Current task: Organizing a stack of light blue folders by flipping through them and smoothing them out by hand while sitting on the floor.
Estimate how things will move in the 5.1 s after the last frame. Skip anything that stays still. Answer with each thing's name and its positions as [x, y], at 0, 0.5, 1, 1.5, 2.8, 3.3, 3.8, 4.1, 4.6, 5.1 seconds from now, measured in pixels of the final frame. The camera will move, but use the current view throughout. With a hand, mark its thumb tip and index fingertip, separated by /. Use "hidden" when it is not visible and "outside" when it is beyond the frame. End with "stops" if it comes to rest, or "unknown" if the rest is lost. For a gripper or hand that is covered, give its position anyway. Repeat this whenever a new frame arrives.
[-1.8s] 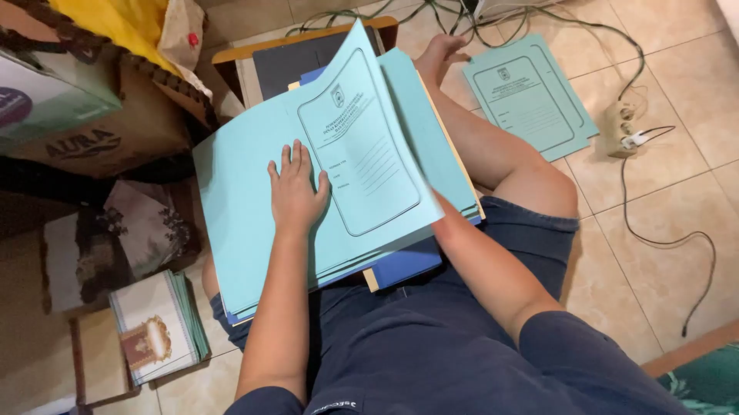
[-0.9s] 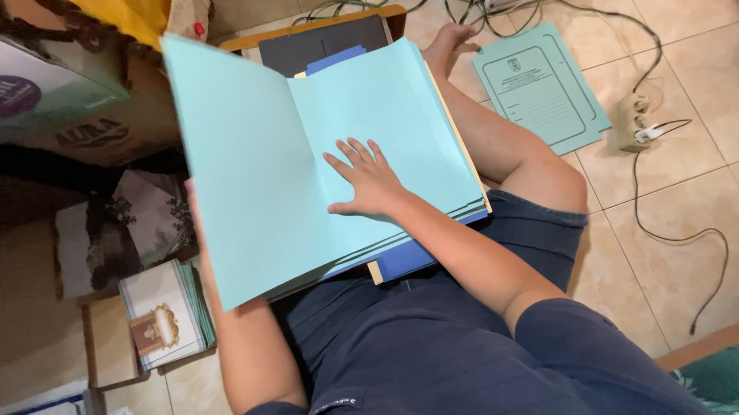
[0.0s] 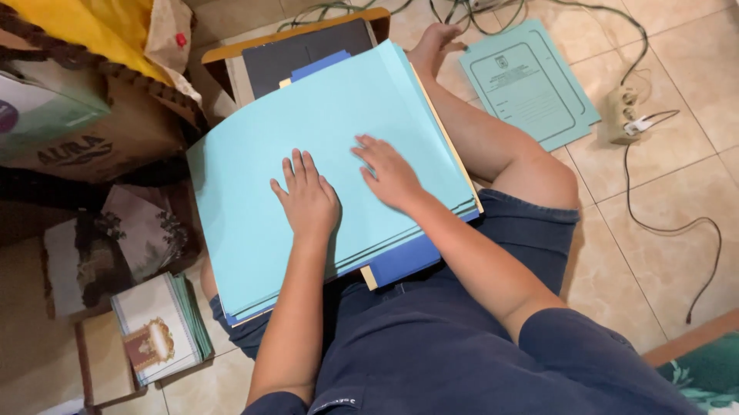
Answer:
left hand: [321, 179]/[307, 154] [308, 120]/[286, 104] [324, 148]/[307, 128] [324, 148]/[307, 127] [324, 150]/[306, 129] [341, 149]/[313, 128] [343, 151]/[308, 126] [335, 150]/[302, 128] [333, 149]/[299, 124] [326, 146]/[290, 128]
right hand: [363, 168]/[354, 148] [379, 161]/[377, 133] [377, 160]/[374, 132] [423, 179]/[434, 151] [449, 156]/[440, 134] [381, 155]/[390, 122] [376, 124]/[388, 88] [377, 117]/[387, 82] [378, 105]/[388, 71] [393, 131]/[403, 98]

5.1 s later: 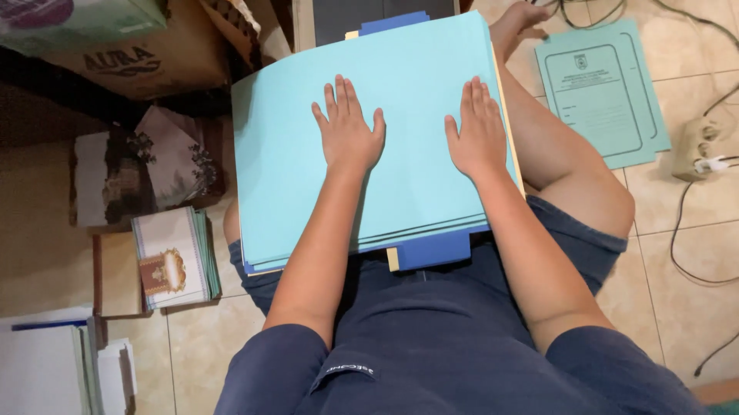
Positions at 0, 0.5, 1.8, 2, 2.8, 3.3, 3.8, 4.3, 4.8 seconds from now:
left hand: [377, 115]/[344, 86] [368, 105]/[349, 74] [369, 106]/[361, 80] [368, 105]/[363, 79] [372, 104]/[365, 78] [368, 104]/[358, 75] [370, 106]/[360, 77] [369, 111]/[358, 80] [387, 141]/[377, 110]
right hand: [451, 116]/[470, 83] [443, 120]/[468, 86] [442, 120]/[463, 90] [394, 170]/[410, 130] [447, 158]/[468, 124] [426, 66]/[447, 27] [444, 137]/[469, 101] [423, 69]/[448, 32] [432, 113]/[458, 81]

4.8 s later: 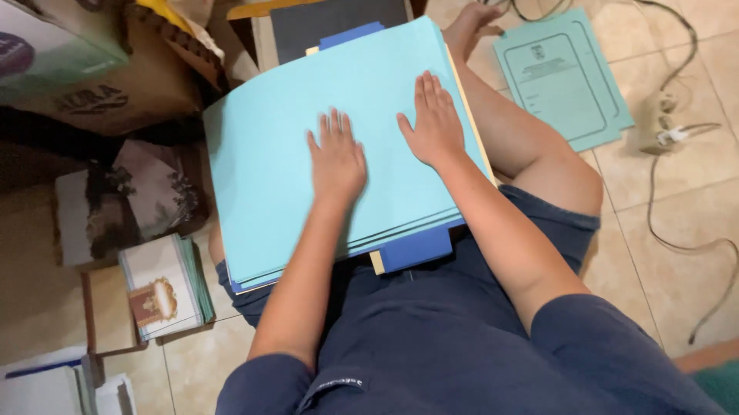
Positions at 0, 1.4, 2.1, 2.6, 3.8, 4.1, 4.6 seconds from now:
left hand: [362, 149]/[348, 121] [327, 81]/[304, 55] [342, 118]/[319, 93] [340, 115]/[318, 89] [341, 98]/[311, 78] [341, 96]/[313, 80] [343, 99]/[317, 83]
right hand: [401, 117]/[423, 82] [408, 118]/[429, 78] [418, 151]/[438, 115] [408, 115]/[422, 75] [508, 99]/[511, 86] [525, 118]/[541, 100] [553, 95]/[551, 101]

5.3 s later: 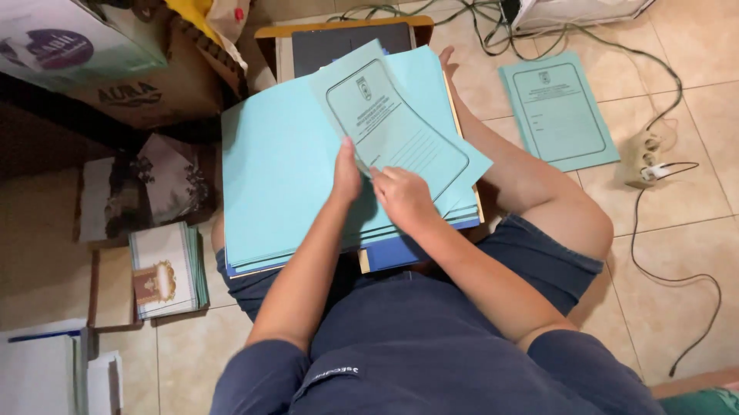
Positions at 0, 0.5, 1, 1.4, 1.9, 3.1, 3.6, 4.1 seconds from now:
light blue folder with printed cover: [396, 133] [363, 112] [403, 113] [399, 115] [393, 122] [348, 139] [355, 144] [355, 147]
left hand: [357, 140]/[364, 133] [325, 121]/[308, 114] [337, 146]/[333, 126] [339, 141]/[332, 120] [351, 143]/[336, 120] [297, 137]/[315, 132] [284, 141]/[282, 127] [349, 134]/[336, 111]
right hand: [375, 180]/[375, 173] [427, 166]/[434, 165] [450, 151]/[463, 122] [449, 146]/[459, 115] [446, 153]/[457, 122] [358, 154]/[352, 138] [356, 161]/[356, 132] [373, 147]/[362, 130]

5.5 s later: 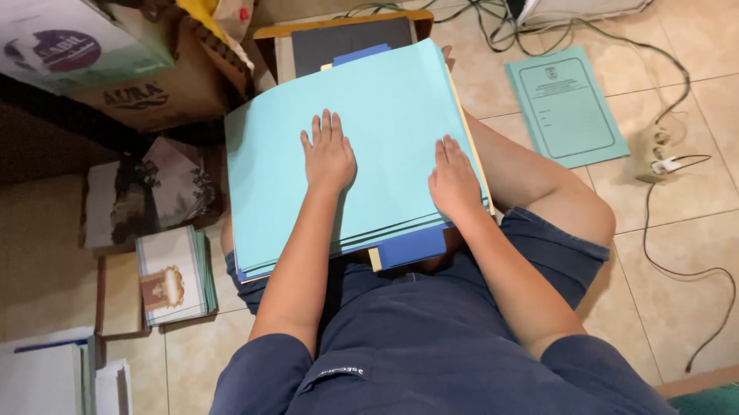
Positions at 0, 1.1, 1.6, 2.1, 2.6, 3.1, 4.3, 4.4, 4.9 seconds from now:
left hand: [345, 140]/[336, 118] [344, 140]/[335, 118] [364, 144]/[339, 121] [364, 146]/[337, 118] [363, 140]/[332, 116] [363, 141]/[334, 115] [350, 136]/[325, 115] stops
right hand: [436, 171]/[439, 142] [464, 169]/[476, 148] [410, 148]/[422, 121] [398, 92]/[411, 61] [426, 168]/[439, 136] [403, 79]/[415, 50] [397, 87]/[414, 61] [411, 113]/[426, 85] [402, 112]/[419, 77]

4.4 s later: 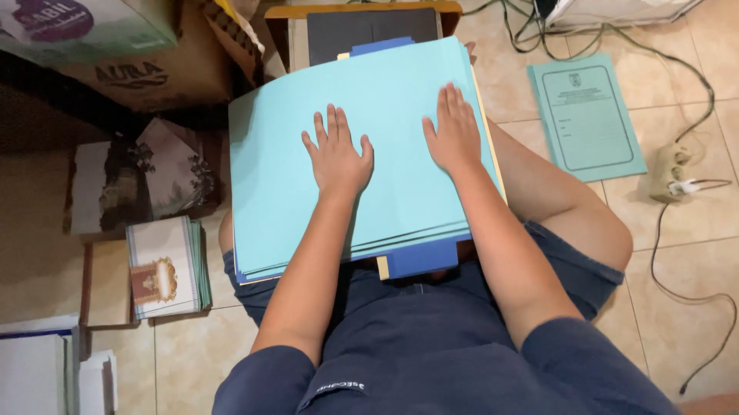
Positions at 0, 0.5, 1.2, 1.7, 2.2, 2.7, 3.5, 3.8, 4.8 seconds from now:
left hand: [363, 139]/[335, 113] [364, 141]/[333, 114] [387, 173]/[372, 144] [354, 92]/[338, 71] [345, 145]/[341, 118] [354, 139]/[349, 115] [354, 136]/[335, 111] stops
right hand: [428, 120]/[446, 91] [418, 117]/[438, 81] [421, 132]/[447, 108] [423, 131]/[449, 106] [400, 154]/[418, 123] [405, 96]/[416, 64] [420, 82]/[434, 49] [424, 88]/[439, 56] [416, 95]/[439, 66]

